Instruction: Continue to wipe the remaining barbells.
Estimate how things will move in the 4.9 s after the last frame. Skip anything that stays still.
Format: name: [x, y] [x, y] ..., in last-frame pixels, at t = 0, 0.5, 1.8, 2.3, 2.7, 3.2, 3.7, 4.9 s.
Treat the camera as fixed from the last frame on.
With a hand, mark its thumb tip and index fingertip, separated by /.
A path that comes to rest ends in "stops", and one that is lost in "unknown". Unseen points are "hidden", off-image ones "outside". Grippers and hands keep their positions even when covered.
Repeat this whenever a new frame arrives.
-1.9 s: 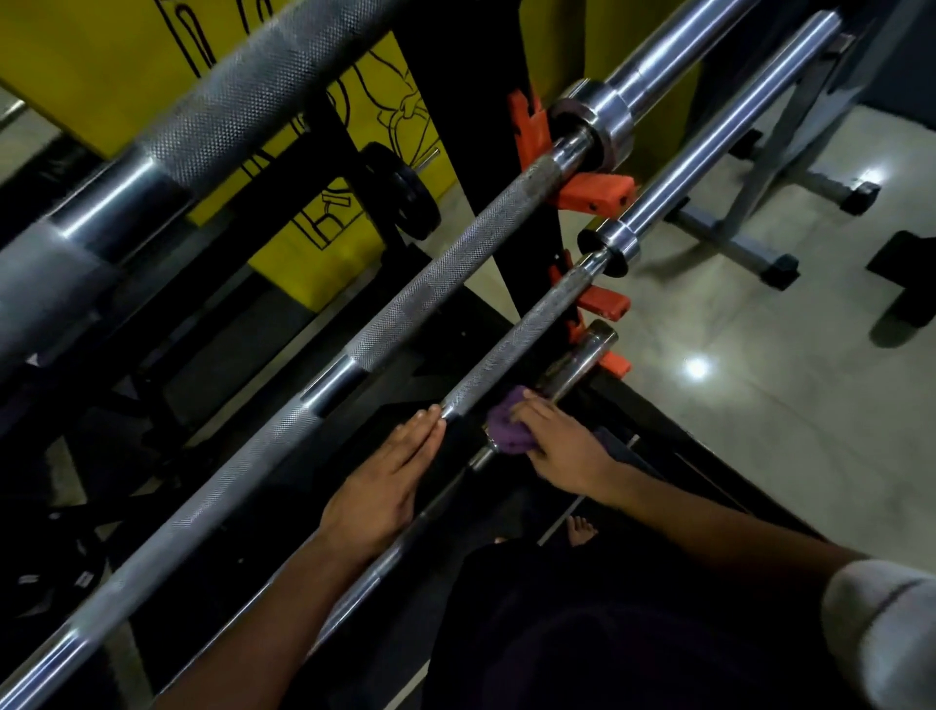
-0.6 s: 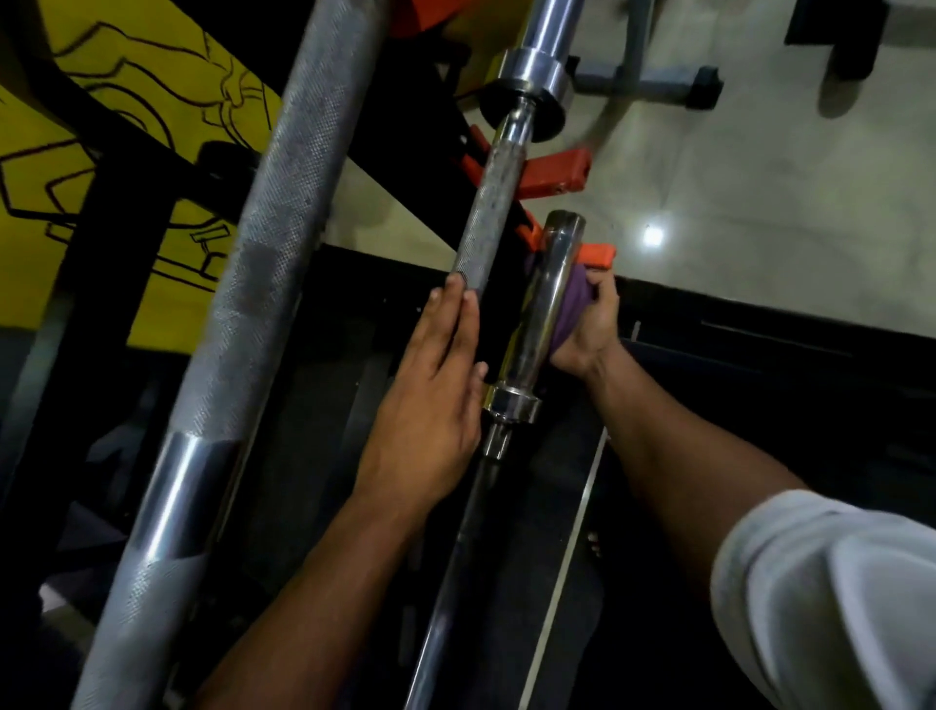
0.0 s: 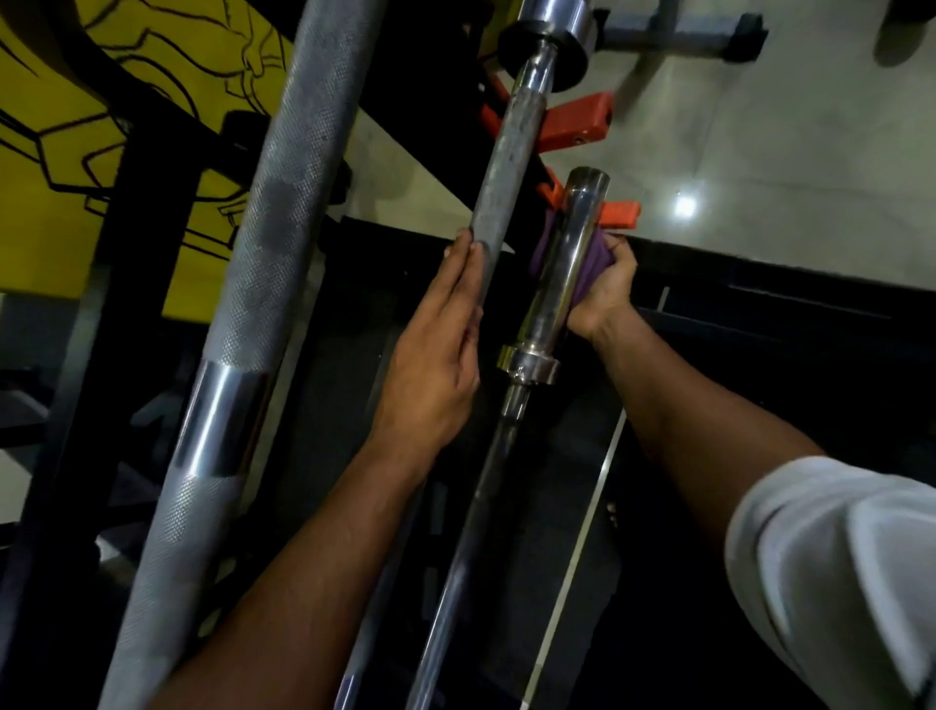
purple cloth: [581, 263] [578, 264] [544, 320] [541, 299] [547, 318] [586, 437] [556, 419] [633, 459]
left hand: [472, 315]/[471, 244] [474, 316]/[470, 244] [483, 545]/[493, 474] [484, 531]/[487, 472] [482, 533]/[486, 473] [479, 537]/[486, 473] [477, 536]/[485, 470] [487, 539]/[488, 475]
right hand: [599, 235]/[556, 244] [599, 239]/[552, 254] [495, 372]/[495, 352] [496, 378]/[502, 364] [502, 378]/[495, 361] [589, 375]/[572, 372] [545, 328]/[519, 358] [619, 395]/[608, 394]

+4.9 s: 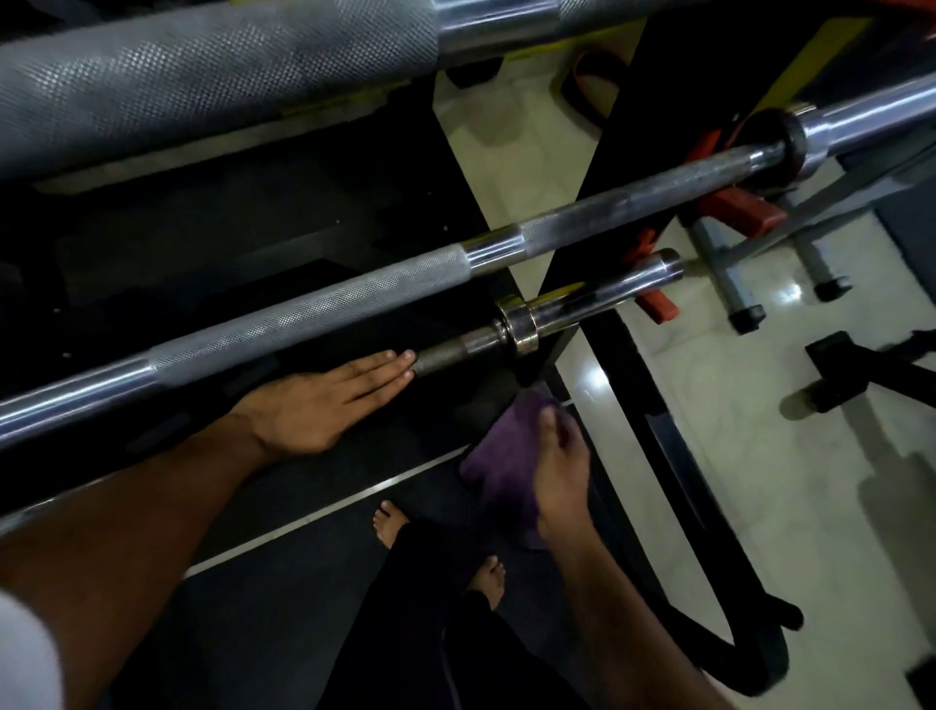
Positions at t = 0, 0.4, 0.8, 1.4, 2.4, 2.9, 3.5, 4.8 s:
purple cloth: [512, 461] [478, 370] [490, 470] [471, 595] [390, 396] [448, 371] [395, 375] [385, 400]
left hand: [340, 415]/[406, 369] [340, 412]/[404, 370] [341, 409]/[403, 368] [272, 557]/[302, 483] [277, 347]/[335, 295] stops
right hand: [551, 410]/[540, 404] [546, 336]/[515, 322] [521, 436]/[518, 420] [500, 540]/[503, 519] [297, 424]/[332, 378] [390, 378]/[417, 361] [341, 384]/[374, 359] [432, 390]/[402, 354]

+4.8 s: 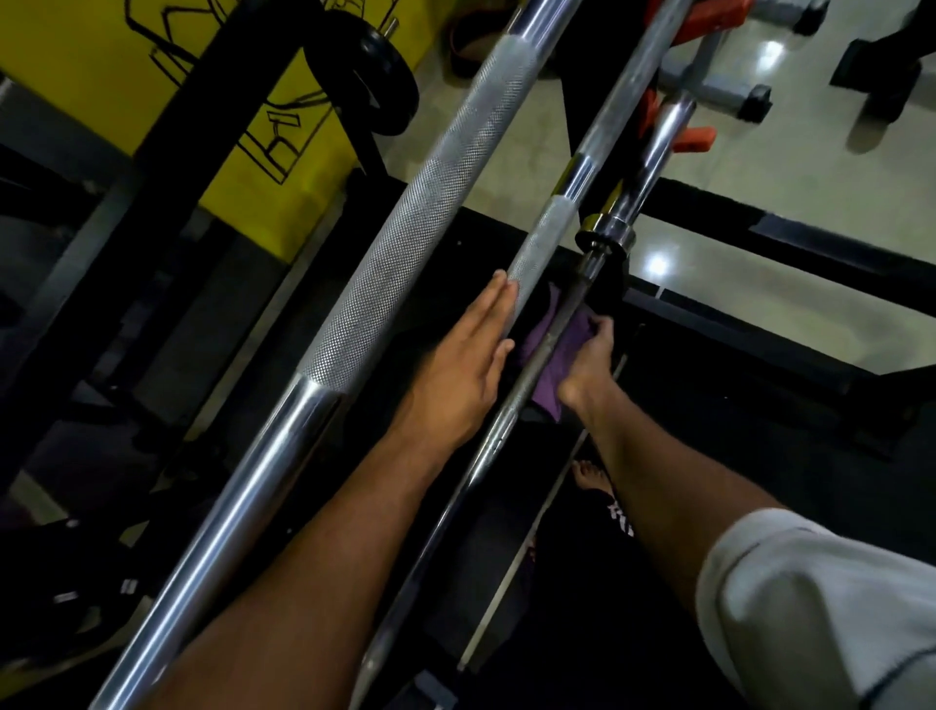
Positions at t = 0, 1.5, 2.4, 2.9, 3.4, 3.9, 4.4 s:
purple cloth: [557, 356] [580, 468] outside outside [505, 417] [501, 431] [443, 530]
left hand: [505, 342]/[506, 284] [502, 429]/[499, 376] outside outside/[300, 671] [323, 670]/[317, 617] [325, 664]/[321, 610] [324, 668]/[324, 611]
right hand: [585, 323]/[543, 318] [582, 405]/[563, 420] outside [568, 635]/[560, 628] [484, 451]/[491, 406] [464, 475]/[479, 442] [444, 552]/[434, 516]

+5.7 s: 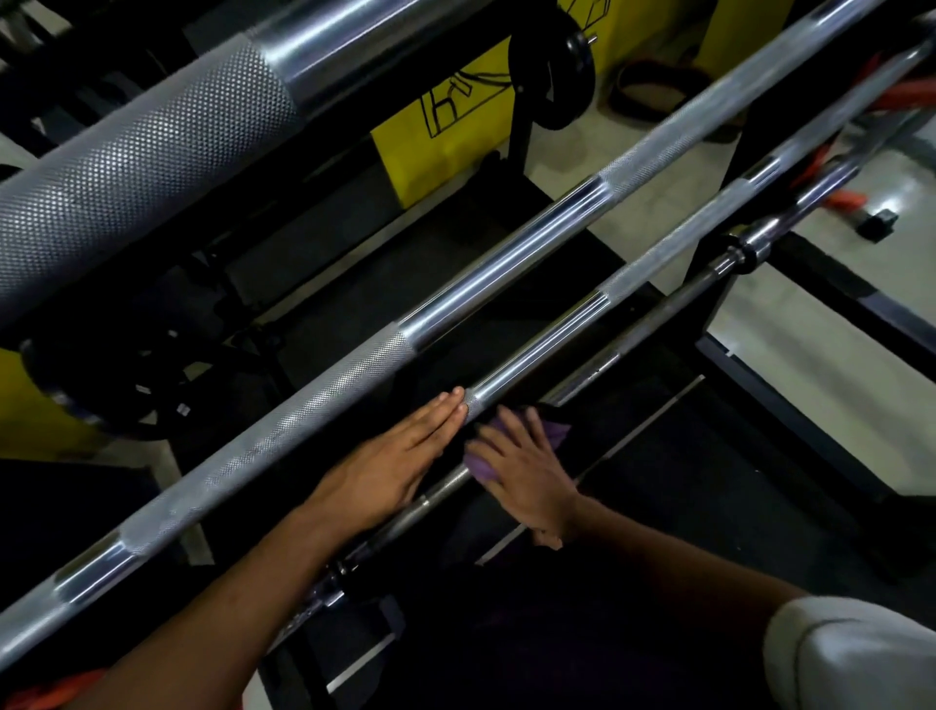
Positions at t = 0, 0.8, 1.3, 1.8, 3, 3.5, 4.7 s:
purple cloth: [512, 444] [586, 377] [513, 439] [484, 468] [455, 595] [405, 586] [411, 511]
left hand: [427, 451]/[460, 402] [421, 455]/[460, 402] [429, 453]/[460, 405] [436, 449]/[458, 405] [420, 612]/[422, 563] [414, 660]/[417, 601] [244, 595]/[275, 544]
right hand: [481, 477]/[471, 447] [635, 361]/[608, 353] [572, 400]/[545, 398] [530, 432]/[499, 429] [457, 541]/[449, 556] [439, 548]/[407, 597] [398, 553]/[397, 507]

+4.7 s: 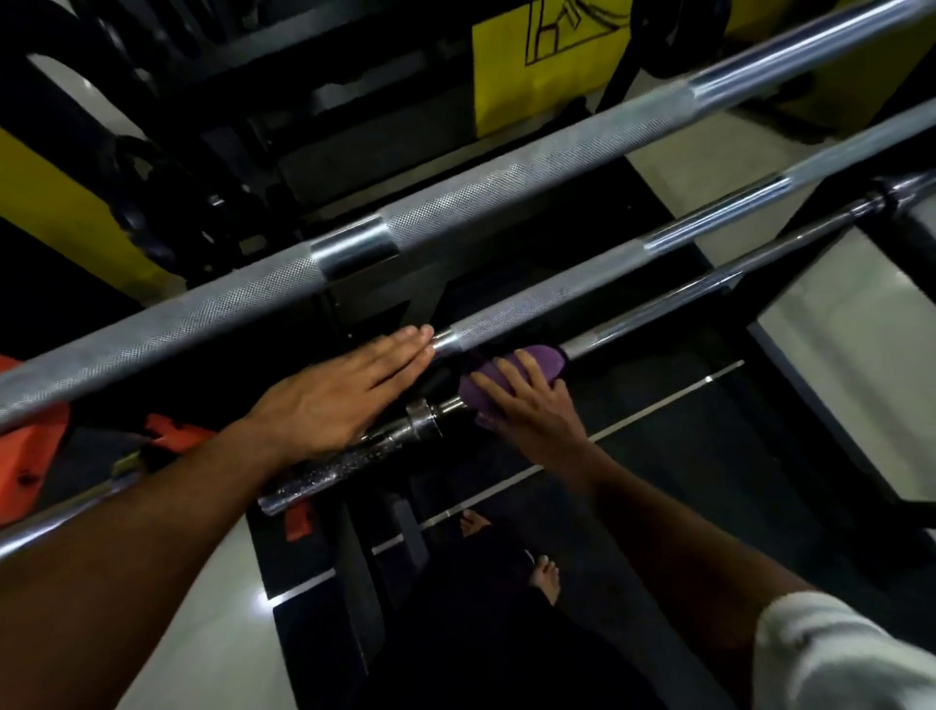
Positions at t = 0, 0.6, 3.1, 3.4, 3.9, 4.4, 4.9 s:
purple cloth: [512, 376] [503, 379] [558, 355] [531, 368] [477, 446] [432, 415] [435, 414]
left hand: [372, 392]/[423, 343] [376, 386]/[426, 344] [386, 395]/[433, 343] stops
right hand: [493, 412]/[496, 372] [484, 408]/[491, 371] [600, 342]/[606, 350] [532, 347]/[558, 374] [451, 439]/[481, 429] [423, 433]/[431, 391] [420, 425]/[425, 407]

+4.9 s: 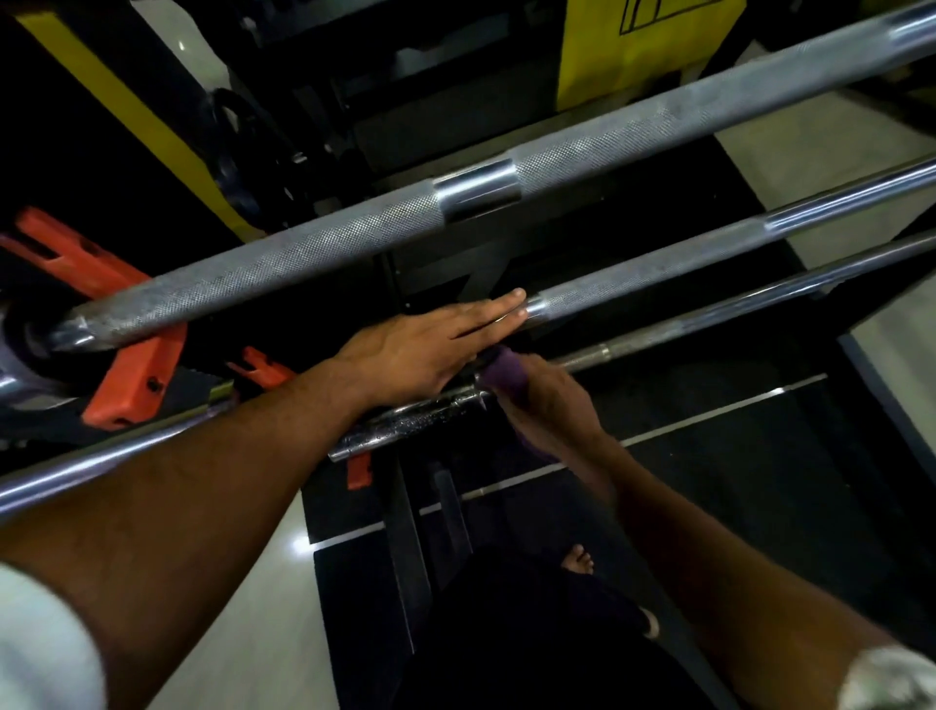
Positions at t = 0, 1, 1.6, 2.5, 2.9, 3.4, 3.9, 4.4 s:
purple cloth: [506, 384] [511, 401] [494, 379] [511, 408] [536, 459] [639, 534] outside outside
left hand: [472, 355]/[522, 303] [424, 432]/[420, 391] [423, 430]/[422, 386] [425, 427]/[420, 380] [424, 427]/[420, 377] [459, 590]/[416, 538] outside outside
right hand: [491, 392]/[495, 375] [455, 372]/[465, 361] [449, 379]/[470, 374] [531, 378]/[495, 371] [558, 410]/[515, 422] [639, 514]/[624, 487] outside outside

